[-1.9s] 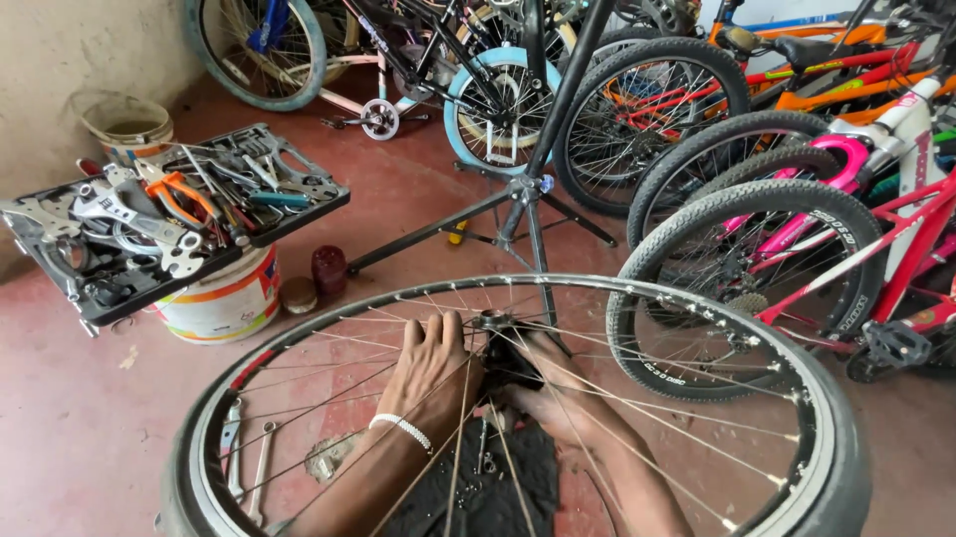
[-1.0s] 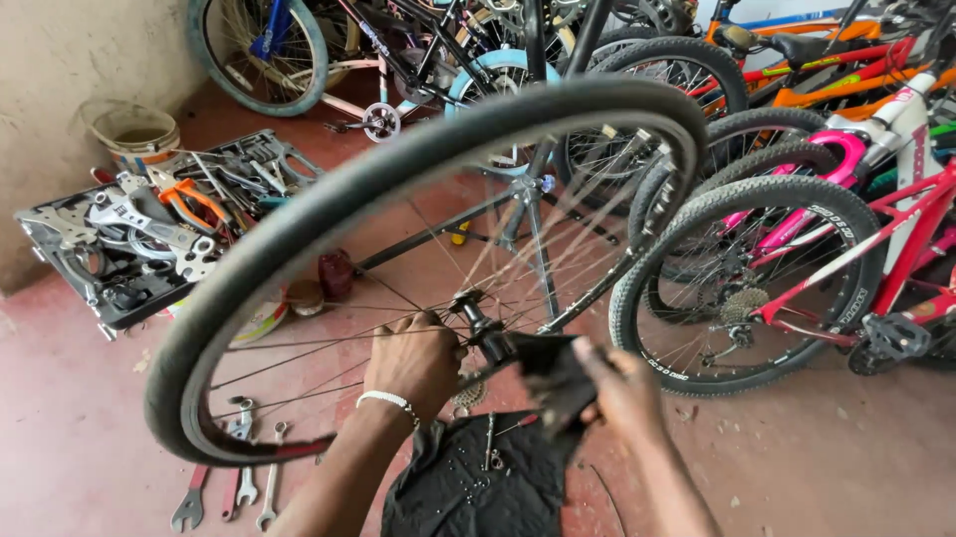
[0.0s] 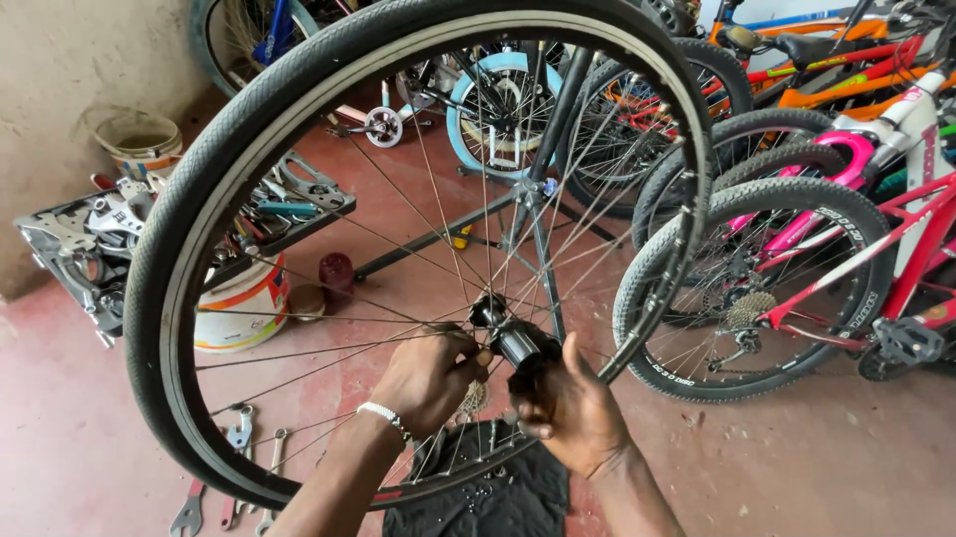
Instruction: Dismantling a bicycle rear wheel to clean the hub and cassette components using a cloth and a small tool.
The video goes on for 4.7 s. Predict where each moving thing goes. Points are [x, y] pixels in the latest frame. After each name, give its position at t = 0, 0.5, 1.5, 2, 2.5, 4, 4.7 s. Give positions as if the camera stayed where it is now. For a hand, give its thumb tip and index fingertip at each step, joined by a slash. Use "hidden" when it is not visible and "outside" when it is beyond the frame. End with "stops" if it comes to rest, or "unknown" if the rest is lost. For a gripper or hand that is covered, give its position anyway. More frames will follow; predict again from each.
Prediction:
bicycle rear wheel: [496, 318] [500, 316] [500, 325] [486, 312] [471, 302] [455, 308] [459, 330]
dark cleaning rag: [535, 379] [551, 354] [527, 359] [532, 353] [545, 342] [557, 351] [566, 347]
left hand: [483, 362]/[470, 380] [485, 362]/[473, 378] [468, 375]/[463, 380] [468, 357]/[464, 385] [463, 330]/[461, 367] [456, 344]/[442, 373] [463, 358]/[457, 384]
right hand: [572, 339]/[520, 368] [607, 334]/[530, 337] [555, 344]/[518, 344] [532, 315]/[518, 335] [526, 332]/[524, 324] [500, 364]/[500, 346] [503, 380]/[505, 342]

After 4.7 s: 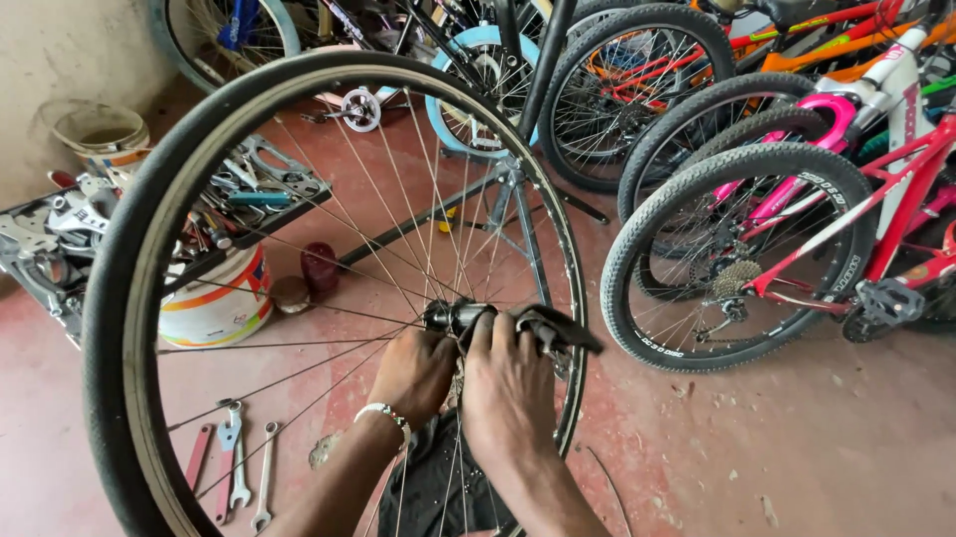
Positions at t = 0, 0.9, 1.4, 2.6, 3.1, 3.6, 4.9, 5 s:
bicycle rear wheel: [444, 316] [450, 326] [462, 313] [449, 304] [450, 303] [462, 312] [577, 303] [571, 304]
dark cleaning rag: [550, 328] [525, 319] [521, 327] [525, 347] [530, 323] [518, 321] [533, 343] [535, 344]
left hand: [448, 343]/[443, 370] [440, 348]/[442, 379] [453, 344]/[460, 364] [440, 337]/[444, 362] [445, 337]/[448, 361] [453, 344]/[445, 378] [305, 379]/[308, 380] [244, 310]/[249, 322]
right hand: [489, 364]/[489, 326] [463, 351]/[470, 332] [553, 267]/[534, 282] [511, 372]/[516, 341] [532, 306]/[552, 299] [520, 310]/[523, 302] [548, 310]/[556, 297] [550, 326]/[554, 305]

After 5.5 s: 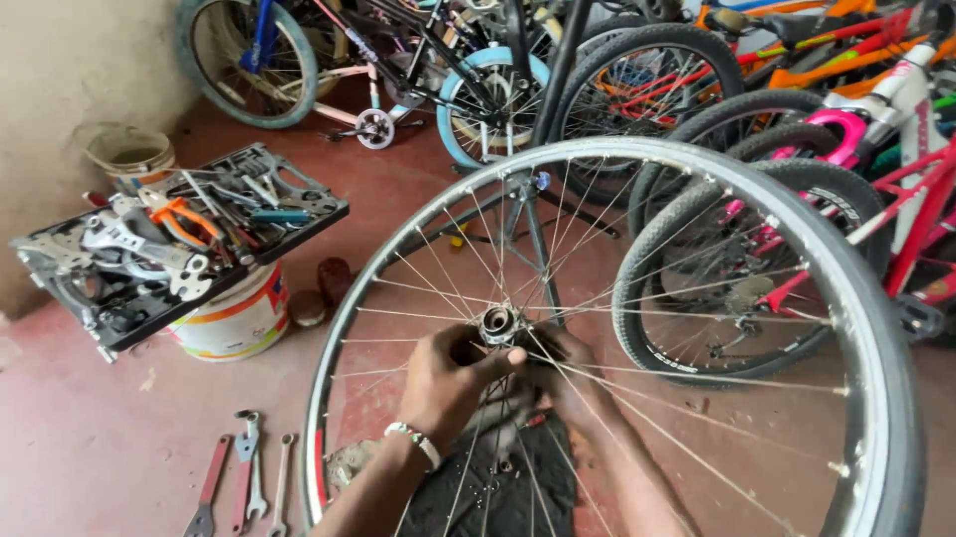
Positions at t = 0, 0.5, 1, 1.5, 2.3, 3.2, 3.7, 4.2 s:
bicycle rear wheel: [502, 328] [481, 326] [494, 333] [480, 329] [484, 323] [476, 329] [474, 334] [486, 327]
dark cleaning rag: [511, 406] [856, 346] [650, 457] [533, 448] [544, 418] [493, 384] [516, 447] [545, 443]
left hand: [517, 359]/[498, 354] [502, 348]/[479, 352] [523, 363]/[494, 356] [496, 361]/[492, 345] [498, 350]/[479, 329] [472, 357]/[476, 338] [478, 359]/[484, 344] [494, 356]/[490, 343]
right hand: [518, 365]/[512, 337] [888, 315]/[885, 304] [514, 336]/[508, 317] [519, 330]/[527, 336] [541, 329]/[552, 325] [507, 360]/[488, 330] [529, 357]/[506, 328] [531, 344]/[529, 332]

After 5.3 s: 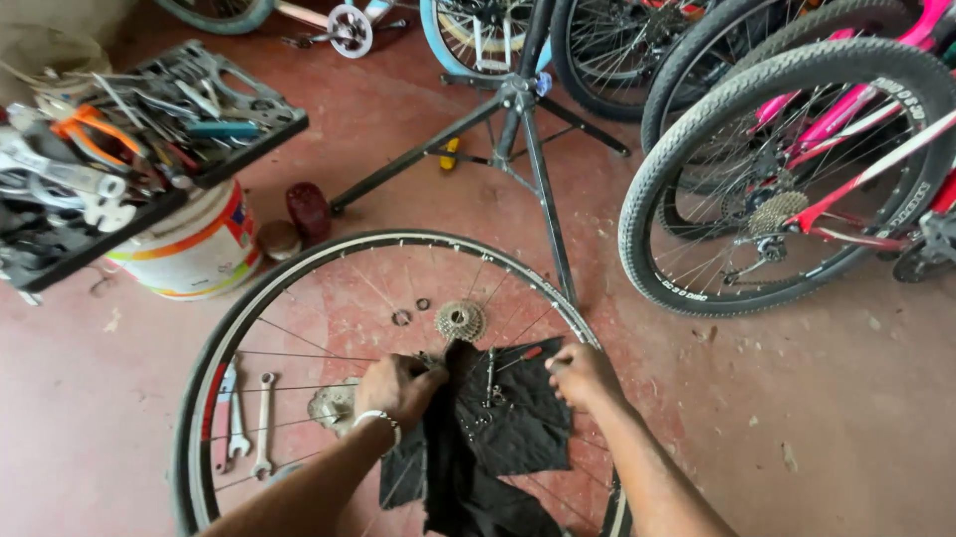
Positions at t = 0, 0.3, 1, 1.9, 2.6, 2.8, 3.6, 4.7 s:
bicycle rear wheel: [421, 376] [437, 366] [436, 373] [449, 371] stops
dark cleaning rag: [456, 462] [441, 445] [441, 457] [459, 467] [446, 467] [445, 474] [425, 465] [426, 463]
small red-handled screwdriver: [524, 357] [524, 357] [542, 363] [551, 355] [453, 374] [454, 375] [468, 350] [449, 381]
left hand: [445, 374]/[434, 382] [444, 366]/[435, 375] [444, 381]/[433, 382] [452, 418]/[461, 401] [447, 392]/[420, 359] [450, 396]/[427, 366] [454, 396]/[435, 363] [452, 393]/[434, 359]
right hand: [556, 363]/[555, 362] [552, 370]/[547, 366] [560, 368]/[547, 369] [559, 368]/[552, 357] [458, 387]/[457, 382] [458, 387]/[456, 387] [467, 346]/[478, 339] [454, 381]/[450, 372]

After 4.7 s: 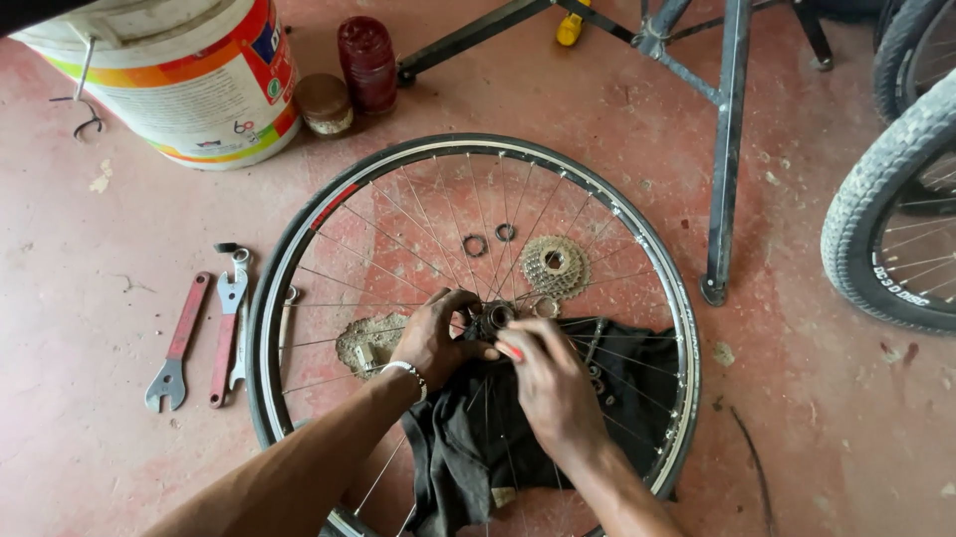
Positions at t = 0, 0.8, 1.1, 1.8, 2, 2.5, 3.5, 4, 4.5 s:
small red-handled screwdriver: [508, 349] [550, 306] [550, 309] [519, 277] [516, 282] [539, 286] [554, 305] [543, 282] [561, 308]
right hand: [508, 345]/[504, 332] [551, 297]/[547, 298] [545, 300]/[542, 298] [508, 278]/[514, 285] [507, 283]/[514, 288] [532, 288]/[536, 285] [553, 296]/[555, 307] [530, 277]/[538, 278] [552, 309]/[555, 306]

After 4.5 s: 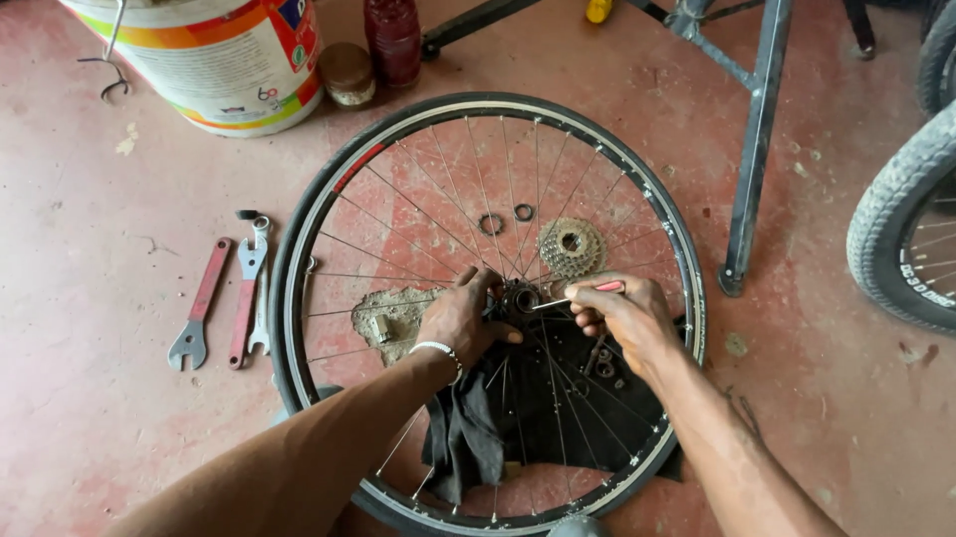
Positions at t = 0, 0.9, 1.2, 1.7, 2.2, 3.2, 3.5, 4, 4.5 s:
small red-handled screwdriver: [580, 295] [549, 322] [540, 322] [550, 309] [560, 316] [553, 301] [556, 305] [561, 313] [561, 331]
left hand: [517, 341]/[499, 297] [515, 342]/[495, 297] [515, 339]/[497, 296] [522, 341]/[501, 290] [503, 329]/[492, 320] [526, 317]/[520, 282] [526, 324]/[516, 285] [522, 328]/[518, 298] [514, 325]/[521, 302]
right hand: [571, 296]/[573, 294] [560, 331]/[550, 339] [541, 334]/[531, 333] [561, 318]/[546, 325] [567, 320]/[553, 345] [553, 319]/[557, 330] [550, 302]/[544, 298] [558, 308]/[552, 312] [524, 326]/[527, 326]

